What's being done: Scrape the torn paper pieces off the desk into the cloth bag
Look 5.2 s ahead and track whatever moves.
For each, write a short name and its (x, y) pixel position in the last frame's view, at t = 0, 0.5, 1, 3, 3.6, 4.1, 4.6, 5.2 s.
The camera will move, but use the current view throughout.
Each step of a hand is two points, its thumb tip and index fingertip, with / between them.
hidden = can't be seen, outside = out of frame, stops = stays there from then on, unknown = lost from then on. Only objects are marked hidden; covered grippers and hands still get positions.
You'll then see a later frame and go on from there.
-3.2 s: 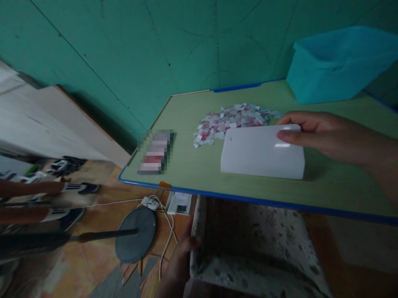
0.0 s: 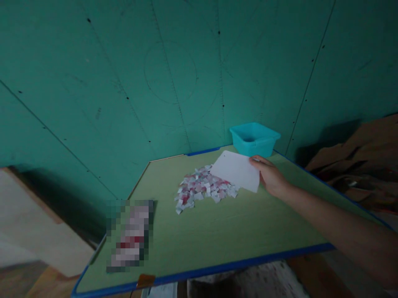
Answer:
white plastic scraper: (236, 171) (238, 170) (238, 169) (242, 177) stops

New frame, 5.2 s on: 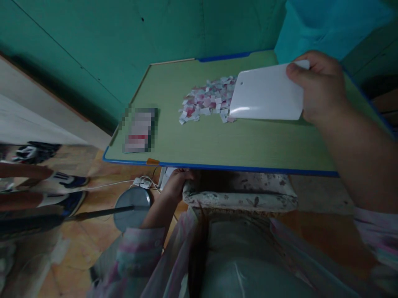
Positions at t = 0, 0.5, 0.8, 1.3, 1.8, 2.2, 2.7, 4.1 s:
white plastic scraper: (269, 93) (269, 90) (269, 90) (272, 88) (268, 95) (268, 97) (267, 97) (253, 124)
patterned cloth bag: (239, 190) (241, 210) (237, 212) (237, 212) (234, 209) (235, 210) (237, 209) (240, 211)
left hand: (196, 179)/(194, 175) (193, 198)/(193, 193) (195, 208)/(193, 208) (197, 208)/(192, 207) (196, 205)/(194, 203) (195, 204)/(196, 201) stops
right hand: (285, 68)/(292, 72) (288, 65)/(294, 72) (292, 60)/(291, 70) (293, 61)/(293, 71) (284, 68)/(286, 77) (284, 69)/(286, 77) (282, 70)/(285, 80) (268, 110)/(283, 113)

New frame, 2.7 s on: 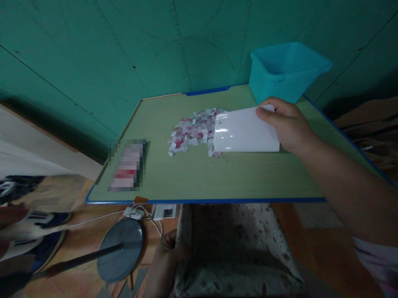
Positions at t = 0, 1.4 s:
white plastic scraper: (246, 131) (238, 154)
right hand: (254, 111)/(258, 117) (249, 143)/(262, 144)

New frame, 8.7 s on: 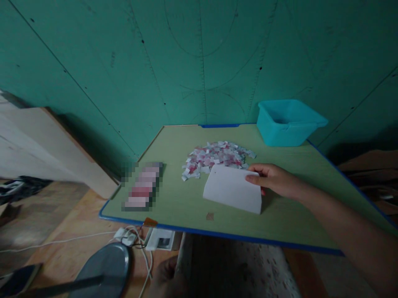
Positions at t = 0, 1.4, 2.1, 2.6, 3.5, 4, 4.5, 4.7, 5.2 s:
white plastic scraper: (233, 188) (235, 213) (235, 213) (265, 164) (261, 167) (250, 162) (241, 170) (245, 166) (252, 173)
right hand: (244, 179)/(247, 182) (252, 208)/(251, 203) (251, 209)/(250, 204) (272, 149)/(275, 152) (267, 153)/(274, 160) (262, 155)/(266, 158) (251, 166)/(254, 166) (256, 162)/(258, 162) (259, 161)/(264, 166)

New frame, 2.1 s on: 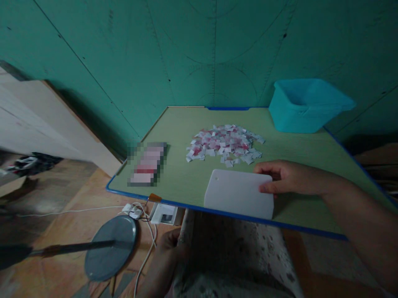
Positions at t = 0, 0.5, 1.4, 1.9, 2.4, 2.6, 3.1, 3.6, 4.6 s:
white plastic scraper: (239, 194) (276, 148) (272, 150) (260, 144) (250, 153) (254, 148) (261, 156) (260, 151) (257, 154)
left hand: (191, 248)/(190, 247) (190, 246)/(189, 246) (193, 247)/(194, 245) (198, 247)/(198, 244) stops
right hand: (257, 190)/(256, 186) (288, 130)/(289, 134) (281, 134)/(287, 143) (275, 137)/(279, 141) (261, 148)/(264, 149) (267, 144)/(269, 145) (271, 143)/(275, 149) (273, 140)/(277, 144) (268, 142)/(270, 147)

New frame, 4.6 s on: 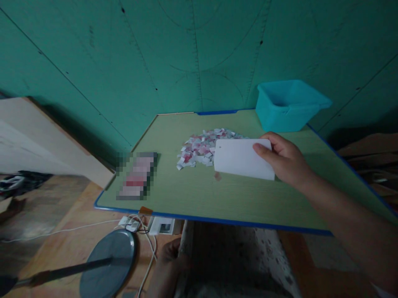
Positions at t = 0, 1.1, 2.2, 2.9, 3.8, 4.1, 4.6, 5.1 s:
white plastic scraper: (244, 158) (237, 163) (231, 173) (226, 170) (224, 197) (225, 199) (227, 180) (225, 196)
left hand: (192, 259)/(193, 254) (191, 257)/(185, 259) (191, 258)/(191, 251) (192, 257)/(193, 249) (189, 254)/(189, 251) (192, 258)/(193, 252) (190, 258)/(190, 248) (185, 259)/(186, 251)
right hand: (252, 146)/(256, 149) (246, 150)/(251, 152) (240, 162)/(243, 163) (236, 163)/(242, 163) (234, 190)/(244, 188) (235, 191)/(243, 190) (238, 173)/(245, 174) (235, 187)/(243, 188)

